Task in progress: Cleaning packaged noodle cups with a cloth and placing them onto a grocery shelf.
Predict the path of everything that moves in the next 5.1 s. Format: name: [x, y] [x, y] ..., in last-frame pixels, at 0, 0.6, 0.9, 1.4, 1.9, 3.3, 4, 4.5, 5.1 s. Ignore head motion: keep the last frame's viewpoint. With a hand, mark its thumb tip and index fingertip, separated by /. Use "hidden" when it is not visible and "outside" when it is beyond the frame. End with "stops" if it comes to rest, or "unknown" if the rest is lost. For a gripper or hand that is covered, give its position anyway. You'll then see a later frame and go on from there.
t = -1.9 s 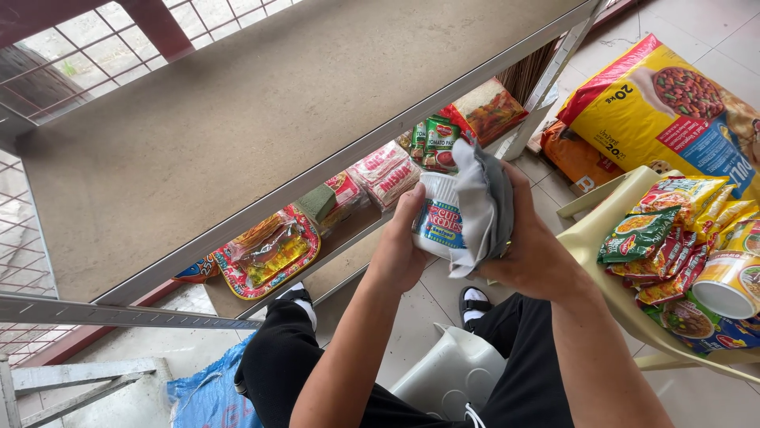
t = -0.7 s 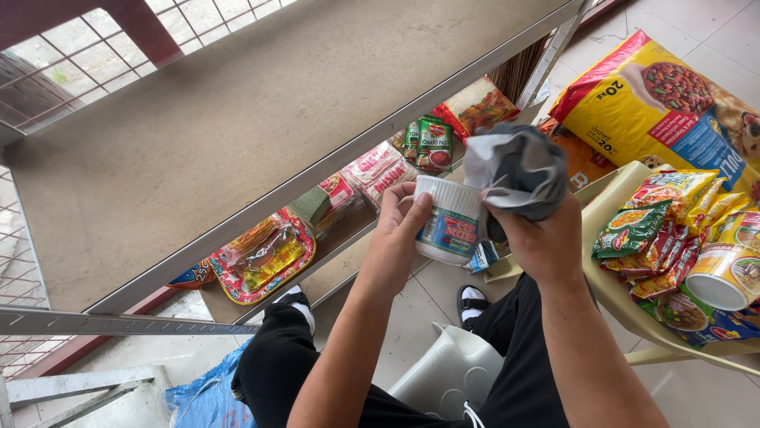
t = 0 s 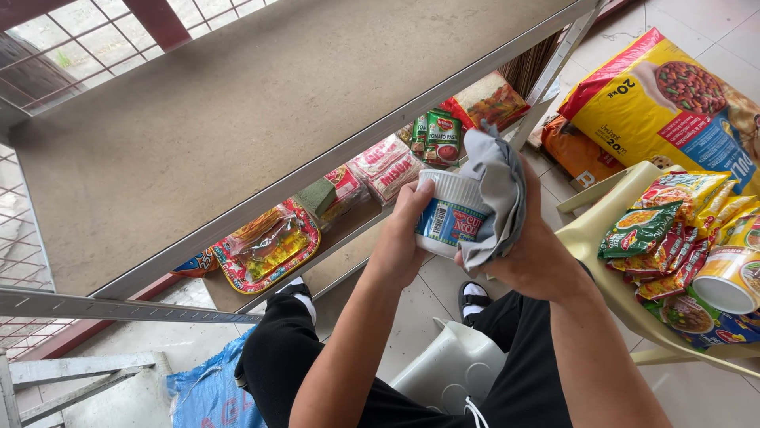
white and blue noodle cup: [451, 215] [459, 219] [443, 219] [437, 217] [453, 216] [459, 225] [470, 235] [455, 226] [442, 223]
gray cleaning cloth: [495, 196] [504, 182] [480, 208] [479, 203] [498, 195] [493, 201] [516, 171] [492, 190] [478, 207]
left hand: [425, 183]/[443, 179] [426, 184]/[443, 182] [430, 185]/[436, 183] [446, 196]/[428, 176] [434, 190]/[459, 185] [460, 203]/[456, 184] [465, 202]/[461, 190] [456, 202]/[454, 181] [438, 184]/[453, 185]
right hand: [463, 250]/[506, 155] [485, 220]/[503, 170] [469, 257]/[490, 169] [463, 245]/[482, 169] [463, 253]/[498, 161] [472, 216]/[502, 168] [512, 179]/[524, 169] [471, 214]/[506, 173] [467, 228]/[506, 164]

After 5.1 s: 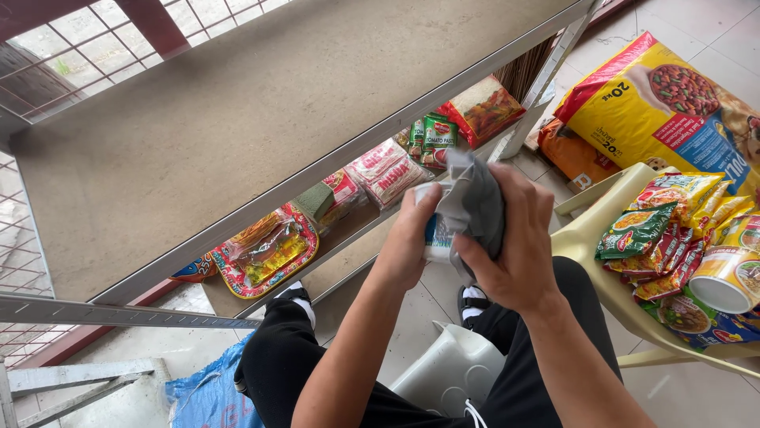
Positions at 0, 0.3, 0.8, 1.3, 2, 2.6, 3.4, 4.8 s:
white and blue noodle cup: [438, 226] [468, 240] [463, 232] [455, 234] [447, 230] [433, 224] [459, 232] [453, 236]
gray cleaning cloth: [473, 209] [519, 172] [497, 188] [484, 200] [484, 197] [472, 212] [529, 187] [512, 207]
left hand: [434, 187]/[449, 188] [458, 206]/[462, 199] [442, 193]/[448, 193] [449, 195]/[454, 186] [456, 206]/[448, 182] [431, 190]/[436, 174] [440, 193]/[453, 177] [439, 199]/[453, 179]
right hand: [461, 230]/[500, 167] [520, 166]/[533, 157] [481, 193]/[507, 169] [470, 211]/[498, 169] [471, 220]/[497, 161] [448, 240]/[487, 161] [507, 185]/[541, 162] [489, 210]/[509, 187]

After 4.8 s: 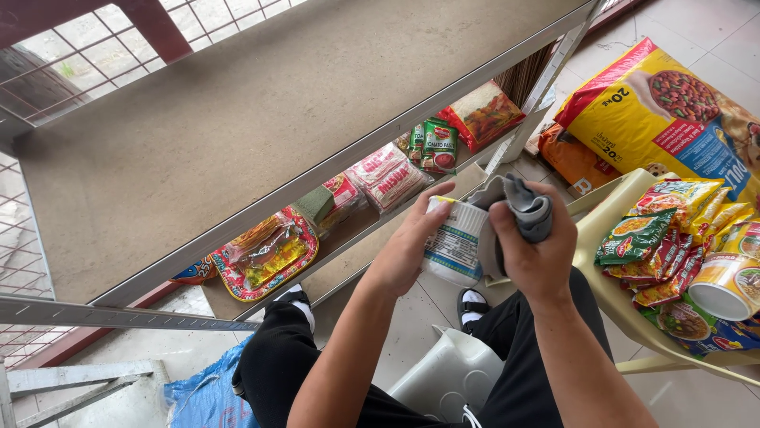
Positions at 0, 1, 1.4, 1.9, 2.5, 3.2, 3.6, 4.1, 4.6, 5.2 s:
gray cleaning cloth: [513, 212] [513, 203] [478, 219] [493, 218] [491, 215] [504, 220] [495, 222] [515, 210] [513, 219] [485, 233]
left hand: [440, 204]/[454, 183] [436, 200]/[451, 185] [443, 204]/[449, 186] [434, 199]/[446, 190] [431, 201]/[445, 197] [428, 195]/[447, 203] [445, 204]/[430, 186] [447, 205]/[430, 181] [439, 200]/[445, 189] [432, 200]/[437, 189]
right hand: [490, 214]/[510, 191] [497, 192]/[513, 172] [447, 249]/[483, 179] [462, 249]/[504, 172] [480, 259]/[500, 172] [475, 227]/[498, 176] [466, 230]/[492, 179] [489, 200]/[520, 175] [480, 214]/[513, 174] [464, 263]/[491, 178]

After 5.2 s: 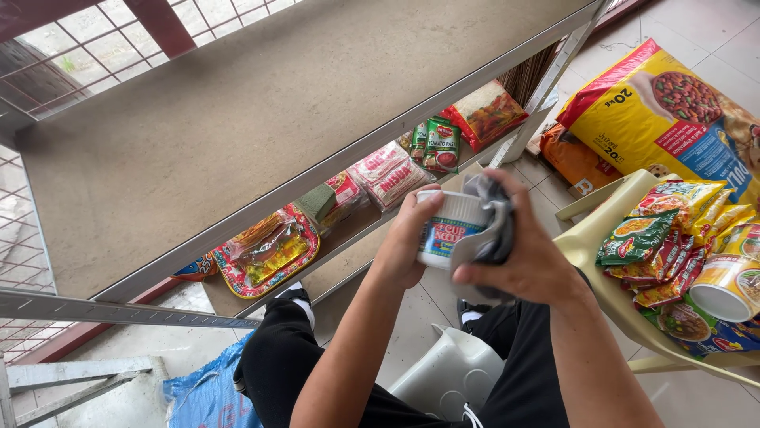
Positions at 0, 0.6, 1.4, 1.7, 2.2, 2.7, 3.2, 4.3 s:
white and blue noodle cup: [451, 229] [452, 237] [454, 230] [461, 241] [464, 244] [465, 249] [458, 239] [464, 236]
gray cleaning cloth: [488, 229] [502, 228] [485, 247] [519, 224] [518, 228] [522, 229] [481, 243] [505, 237]
left hand: [435, 197]/[440, 187] [438, 195]/[443, 187] [435, 195]/[430, 182] [456, 206]/[440, 188] [459, 208]/[444, 182] [484, 249]/[447, 179] [484, 264]/[458, 165] [481, 282]/[449, 165]
right hand: [466, 260]/[495, 175] [475, 216]/[498, 182] [456, 252]/[476, 196] [507, 201]/[509, 189] [505, 196]/[517, 185] [526, 193]/[531, 180] [454, 287]/[490, 225] [488, 259]/[492, 217]

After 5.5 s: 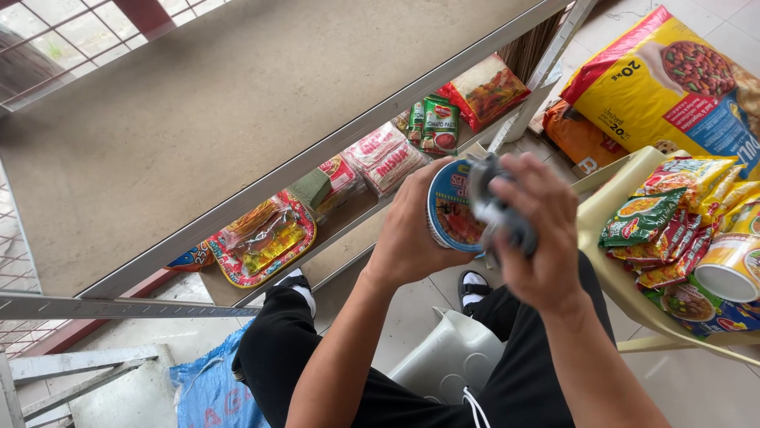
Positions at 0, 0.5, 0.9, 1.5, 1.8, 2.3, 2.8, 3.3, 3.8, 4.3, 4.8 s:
white and blue noodle cup: [455, 207] [451, 198] [459, 200] [445, 197] [447, 198] [433, 189] [415, 192] [439, 189] [448, 191] [428, 187] [430, 168]
gray cleaning cloth: [499, 209] [499, 208] [505, 200] [496, 208] [486, 199] [482, 184] [452, 204] [488, 202] [500, 205] [471, 191] [453, 215]
left hand: [480, 250]/[451, 158] [477, 240]/[443, 154] [478, 235]/[445, 154] [481, 236]/[429, 152] [474, 232]/[431, 153] [462, 222]/[411, 148] [452, 216]/[402, 154] [463, 217]/[414, 149] [473, 227]/[425, 150] [468, 220]/[411, 144] [459, 210]/[412, 148]
right hand: [494, 220]/[494, 181] [494, 220]/[499, 181] [490, 211]/[495, 166] [490, 225]/[496, 173] [469, 226]/[469, 177] [470, 218]/[474, 167] [446, 243]/[444, 187] [473, 215]/[480, 168] [484, 209]/[486, 165] [474, 211]/[475, 160] [454, 243]/[447, 200]

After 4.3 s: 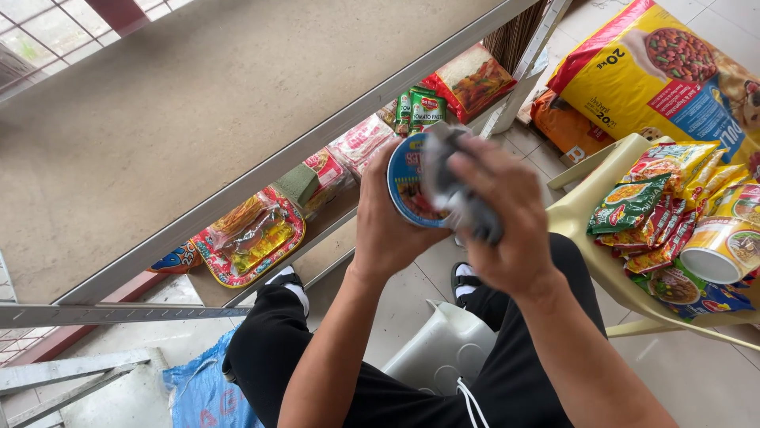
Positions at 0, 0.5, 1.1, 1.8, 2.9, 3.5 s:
white and blue noodle cup: [413, 182] [416, 162] [422, 185] [396, 159] [407, 174] [421, 181]
gray cleaning cloth: [456, 185] [439, 210] [457, 190] [428, 190] [444, 175] [466, 188]
left hand: [455, 214]/[395, 139] [446, 204]/[396, 143] [449, 223]/[406, 147] [433, 197]/[377, 131] [441, 207]/[387, 139] [455, 211]/[398, 143]
right hand: [459, 205]/[459, 154] [440, 239]/[432, 195] [447, 223]/[444, 179] [425, 222]/[431, 164] [430, 206]/[429, 155] [462, 203]/[459, 156]

